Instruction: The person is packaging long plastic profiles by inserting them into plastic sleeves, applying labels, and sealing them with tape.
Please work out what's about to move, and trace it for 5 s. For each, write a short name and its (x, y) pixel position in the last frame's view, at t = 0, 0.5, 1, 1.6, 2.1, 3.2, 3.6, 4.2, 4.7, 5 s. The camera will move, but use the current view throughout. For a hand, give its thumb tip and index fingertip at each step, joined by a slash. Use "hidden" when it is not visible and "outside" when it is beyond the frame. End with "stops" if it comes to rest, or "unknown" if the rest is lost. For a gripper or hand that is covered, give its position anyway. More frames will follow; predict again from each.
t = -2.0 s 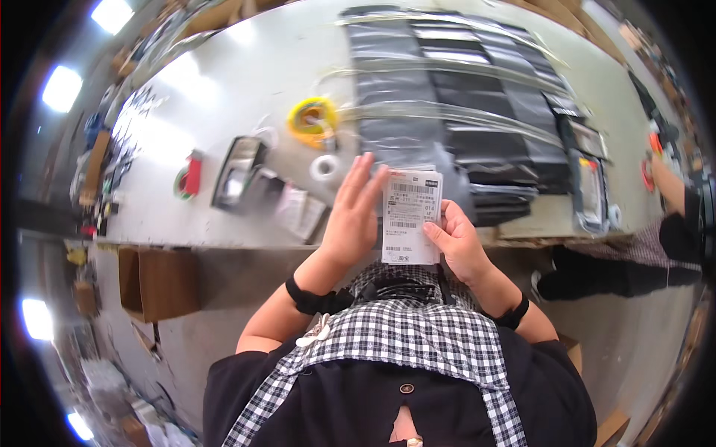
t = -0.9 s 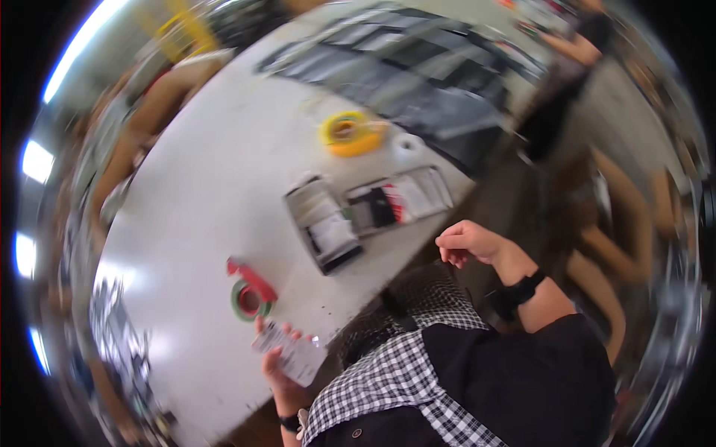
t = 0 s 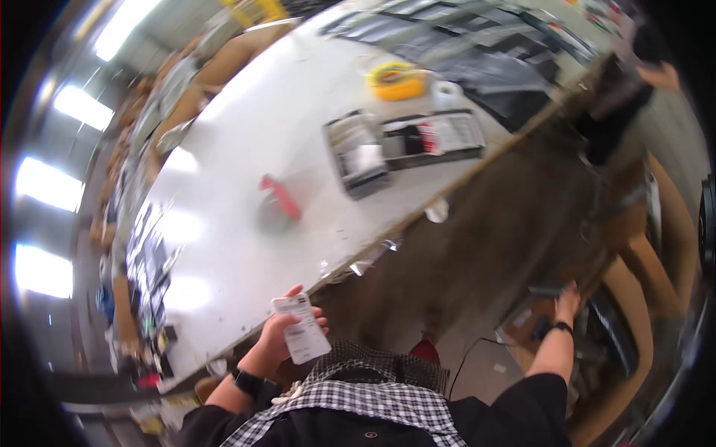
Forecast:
stack of white shipping labels: (301, 327) (267, 358) (230, 372) (219, 367) (223, 375) (207, 336) (217, 338) (214, 340) (214, 339) (221, 337)
cardboard box cart of rolls: (599, 346) (558, 336) (500, 373) (459, 351) (439, 296) (344, 310) stops
left hand: (294, 319)/(296, 286) (258, 352)/(262, 325) (221, 369)/(222, 342) (211, 364)/(211, 336) (216, 372)/(213, 348) (195, 337)/(191, 328) (183, 338)/(181, 337) (177, 337)/(173, 334) (184, 339)/(181, 337) (180, 335)/(177, 333)
right hand: (573, 281)/(566, 282) (527, 330)/(534, 329) (439, 349)/(452, 355) (367, 284)/(375, 291) (353, 260)/(352, 255) (223, 340)/(228, 339) (224, 340)/(227, 343) (216, 337)/(222, 333) (213, 332)/(219, 328) (224, 332)/(227, 327)

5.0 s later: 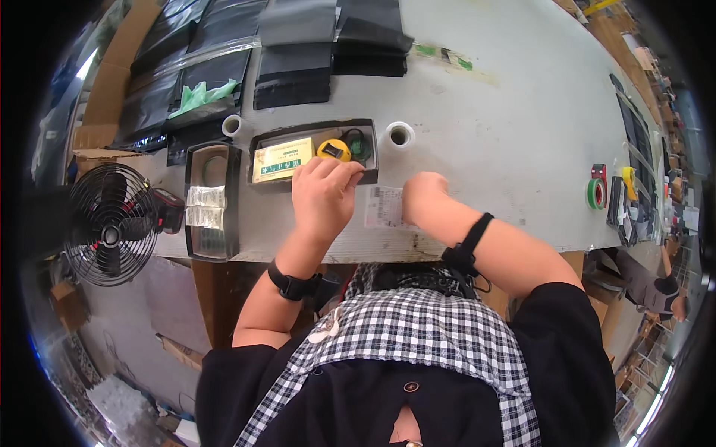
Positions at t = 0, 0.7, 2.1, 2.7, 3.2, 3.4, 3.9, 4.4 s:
stack of white shipping labels: (386, 207) (372, 206) (357, 202) (347, 206) (347, 205) (349, 204) (343, 212) (352, 217)
black tray with yellow box and tape measure: (313, 154) (313, 161) (319, 161) (319, 161) (319, 161) (321, 160) (322, 172) (330, 175)
left hand: (355, 175)/(358, 170) (356, 188)/(357, 183) (366, 218)/(364, 198) (360, 217)/(358, 207) (364, 215)/(362, 209) (366, 214)/(365, 207) (358, 218)/(359, 211) (418, 222)/(428, 213)
right hand: (418, 211)/(416, 202) (386, 210)/(387, 212) (512, 273)/(512, 281) (509, 287)/(508, 292) (428, 234)/(421, 207) (381, 188)/(378, 182) (381, 197)/(381, 197) (496, 256)/(493, 257)

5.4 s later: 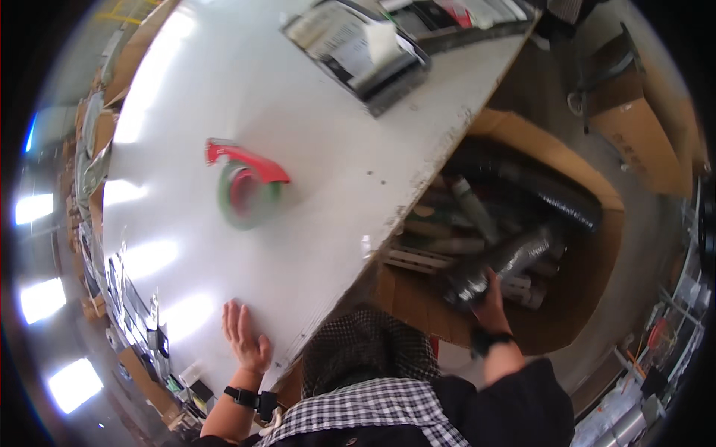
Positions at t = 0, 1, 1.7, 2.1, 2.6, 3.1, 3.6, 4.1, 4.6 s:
long black wrapped roll: (500, 265) outside (173, 217) (167, 185) (202, 168) (206, 223) (232, 228) (232, 228) (224, 223)
gray plastic sleeve: hidden hidden (163, 411) (170, 384) (147, 377) hidden (96, 357) (107, 325) (121, 265)
left hand: (262, 334)/(243, 307) outside/(379, 442) (175, 365)/(171, 359) (188, 382)/(193, 383) (139, 391)/(142, 391) unknown
right hand: (470, 289)/(480, 271) outside (261, 289)/(236, 238) (225, 268)/(226, 214) (262, 250)/(253, 203) (241, 301)/(252, 245) (159, 315)/(170, 278) (182, 330)/(190, 306) (215, 264)/(234, 212)

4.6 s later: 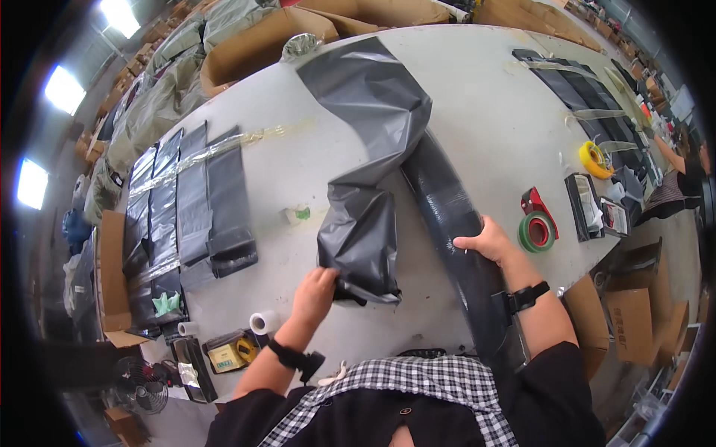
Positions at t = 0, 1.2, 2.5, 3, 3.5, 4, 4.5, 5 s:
long black wrapped roll: (450, 218) (463, 332) (467, 303) (469, 279) (472, 273) (468, 303) (468, 303) (477, 297)
gray plastic sleeve: (375, 156) (471, 181) (461, 146) (452, 94) (471, 117) (469, 156) (494, 158) (461, 142)
left hand: (332, 284)/(335, 275) (414, 220)/(415, 217) (393, 220)/(391, 212) (416, 164)/(416, 148) (420, 195)/(428, 185) (394, 219)/(398, 208) (421, 211)/(421, 203) (403, 217)/(401, 207)
right hand: (457, 243)/(474, 220) (502, 429)/(506, 394) (496, 403)/(497, 370) (497, 389)/(496, 359) (504, 394)/(505, 363) (497, 404)/(508, 368) (494, 405)/(506, 369) (495, 394)/(497, 363)

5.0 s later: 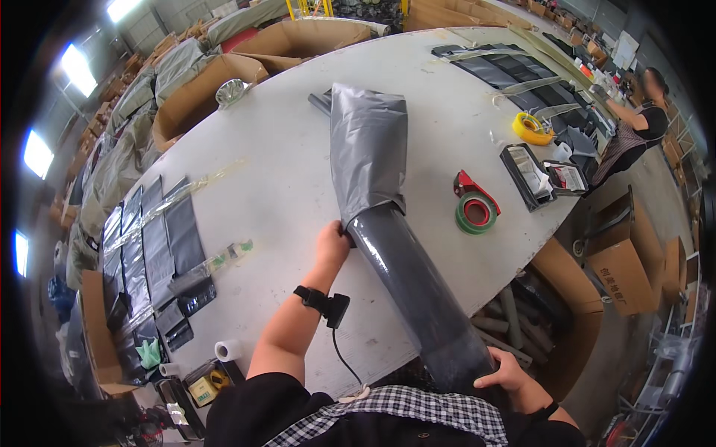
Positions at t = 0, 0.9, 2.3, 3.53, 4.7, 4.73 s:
long black wrapped roll: (414, 288) (338, 225) (338, 225) hidden hidden hidden
gray plastic sleeve: (369, 145) (284, 121) (329, 174) (339, 255) (262, 244) (262, 247)
left hand: (343, 232)/(340, 224) (285, 196)/(285, 196) (362, 294)/(358, 289) (355, 373)/(343, 373) (285, 361)/(286, 356) (284, 361)/(287, 357)
right hand: (474, 386)/(471, 355) (400, 237)/(406, 218) (447, 269)/(446, 271) (401, 365)/(393, 352) (557, 195)/(554, 191) (558, 194)/(555, 191)

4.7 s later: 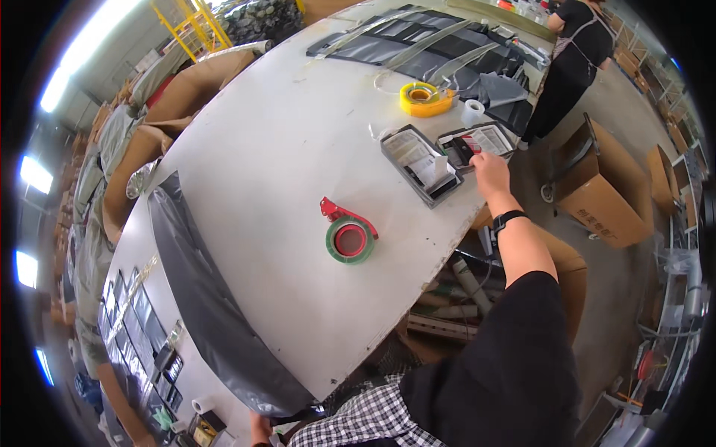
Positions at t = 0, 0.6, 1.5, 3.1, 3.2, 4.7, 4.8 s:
black tray with red, black and white cards: (477, 144) (452, 219) (499, 140) (477, 146) stops
right hand: (479, 165)/(475, 162) (453, 255)/(453, 254) (478, 151)/(475, 148) (412, 180)/(417, 184) (419, 176)/(424, 180) (383, 202)/(395, 194) (383, 201)/(396, 195)

